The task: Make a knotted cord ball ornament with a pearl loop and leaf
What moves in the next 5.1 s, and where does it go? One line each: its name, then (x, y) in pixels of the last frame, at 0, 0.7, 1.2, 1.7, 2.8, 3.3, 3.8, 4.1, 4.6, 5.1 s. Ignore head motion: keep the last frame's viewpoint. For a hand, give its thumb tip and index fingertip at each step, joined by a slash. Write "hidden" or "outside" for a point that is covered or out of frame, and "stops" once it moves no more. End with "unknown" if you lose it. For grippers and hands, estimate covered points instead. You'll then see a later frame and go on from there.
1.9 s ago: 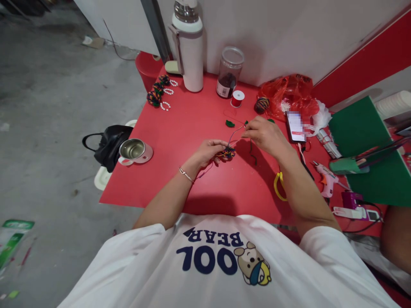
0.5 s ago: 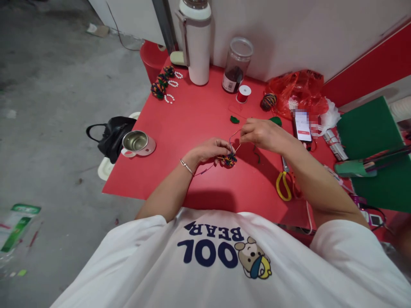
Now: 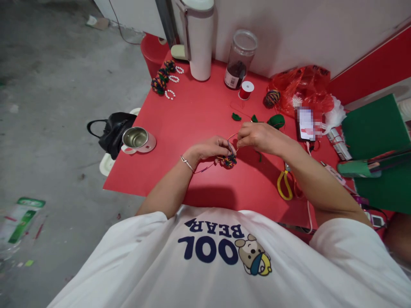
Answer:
multicolored knotted cord ball: (229, 160) (231, 152) (237, 150) (236, 150) (235, 150) (233, 140) (233, 138) (234, 137) (233, 135) (231, 133)
thin red cord with needle tip: (235, 143) (241, 143) (246, 140) (246, 141) (244, 143) (240, 141) (232, 153) (228, 154) (233, 151) (230, 154)
left hand: (232, 157)/(236, 155) (234, 132)/(233, 142) (234, 157)/(240, 143) (236, 155)/(240, 144) (234, 155)/(239, 146) (236, 147)/(234, 135) (236, 144)/(233, 132) (238, 145)/(234, 133) (235, 139)/(230, 129) (234, 137)/(227, 127)
right hand: (244, 140)/(237, 149) (247, 140)/(242, 146) (253, 140)/(248, 145) (253, 141)/(247, 146) (242, 149)/(240, 148) (238, 149)/(236, 143) (231, 157)/(226, 157) (235, 150)/(229, 149) (229, 164)/(222, 165) (227, 163)/(223, 163)

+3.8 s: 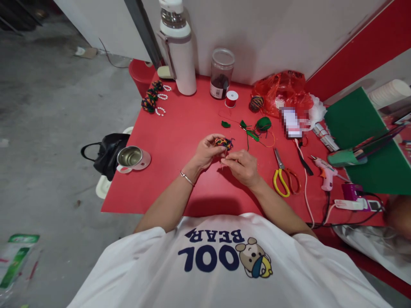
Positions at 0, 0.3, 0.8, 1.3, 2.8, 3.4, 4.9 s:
thin red cord with needle tip: (224, 158) (221, 160) (225, 157) (222, 160) (229, 154) (230, 154) (233, 156)
right hand: (224, 162)/(220, 163) (227, 155)/(222, 155) (222, 170)/(217, 172) (220, 168)/(217, 170) (229, 159)/(227, 160) (231, 159)/(228, 160) (233, 154)/(231, 157)

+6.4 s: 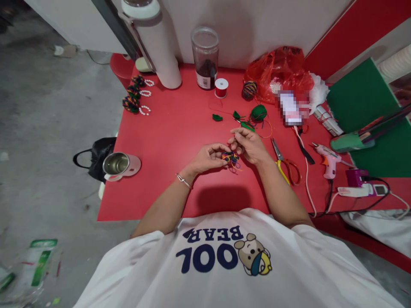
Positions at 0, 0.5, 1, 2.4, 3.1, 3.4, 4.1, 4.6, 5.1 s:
multicolored knotted cord ball: (231, 157) (231, 160) (233, 164) (209, 133) stops
thin red cord with needle tip: (235, 146) (237, 145) (241, 148) (219, 148) (220, 144) stops
left hand: (229, 163)/(229, 153) (231, 166)/(231, 156) (231, 169)/(234, 159) (210, 135)/(205, 128) (208, 133)/(205, 128) stops
right hand: (234, 131)/(234, 133) (241, 124)/(239, 126) (250, 119)/(250, 122) (223, 149)/(220, 151) (224, 147)/(219, 148) stops

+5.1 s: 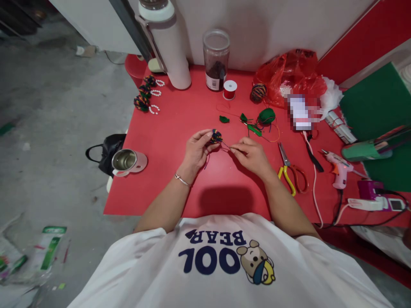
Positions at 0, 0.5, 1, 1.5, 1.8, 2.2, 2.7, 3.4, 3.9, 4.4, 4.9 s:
multicolored knotted cord ball: (216, 137) (217, 137) (218, 139) (219, 140) (219, 141) (218, 141) (221, 138) (222, 139) (222, 140) (226, 142) (226, 148)
left hand: (214, 132)/(211, 132) (215, 133)/(212, 133) (216, 133)/(212, 134) (217, 133)/(214, 136) (217, 133)/(215, 136) (211, 128)/(215, 135) (216, 134)/(211, 136) (217, 138)/(212, 138) (217, 138)/(212, 137) (222, 141)/(217, 138) (223, 142)/(221, 140)
right hand: (231, 149)/(227, 151) (230, 149)/(225, 151) (228, 149)/(223, 151) (227, 149)/(222, 151) (226, 149)/(222, 150) (226, 148)/(223, 149) (228, 147)/(225, 148) (229, 147)/(226, 148) (228, 147)/(225, 149) (227, 146)/(233, 149) (229, 140)/(231, 145)

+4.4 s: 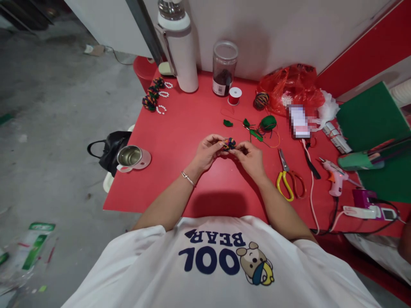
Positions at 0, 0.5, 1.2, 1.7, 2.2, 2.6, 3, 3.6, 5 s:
multicolored knotted cord ball: (229, 145) (229, 150) (234, 160) (235, 160) (234, 160) (232, 145) (241, 146) (227, 141) (229, 141)
thin red cord with needle tip: (233, 151) (234, 146) (233, 145) (236, 139) (235, 138) (243, 136) (254, 136) (223, 163) (222, 162)
left hand: (226, 143)/(221, 141) (227, 145)/(224, 142) (236, 154)/(233, 154) (236, 154)/(233, 153) (235, 154)/(234, 153) (231, 148)/(229, 143) (225, 143)/(225, 148) (230, 147)/(222, 139) (227, 140)/(224, 137)
right hand: (230, 149)/(235, 152) (233, 143)/(234, 148) (231, 126)/(234, 135) (239, 120)/(239, 128) (237, 119)/(236, 122) (247, 123)/(246, 126) (259, 127)/(259, 135) (234, 138)/(235, 138) (232, 136)/(231, 138)

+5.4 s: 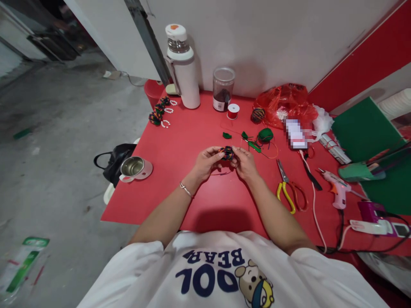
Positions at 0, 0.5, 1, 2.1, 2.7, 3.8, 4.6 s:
thin red cord with needle tip: (222, 173) (221, 173) (222, 173) (223, 165) (224, 166) (220, 164) (220, 166)
right hand: (231, 146)/(233, 152) (226, 152)/(229, 155) (228, 149)/(230, 150) (232, 150)/(231, 152) (229, 153)/(228, 154) (225, 154)/(227, 151) (225, 160)/(222, 159)

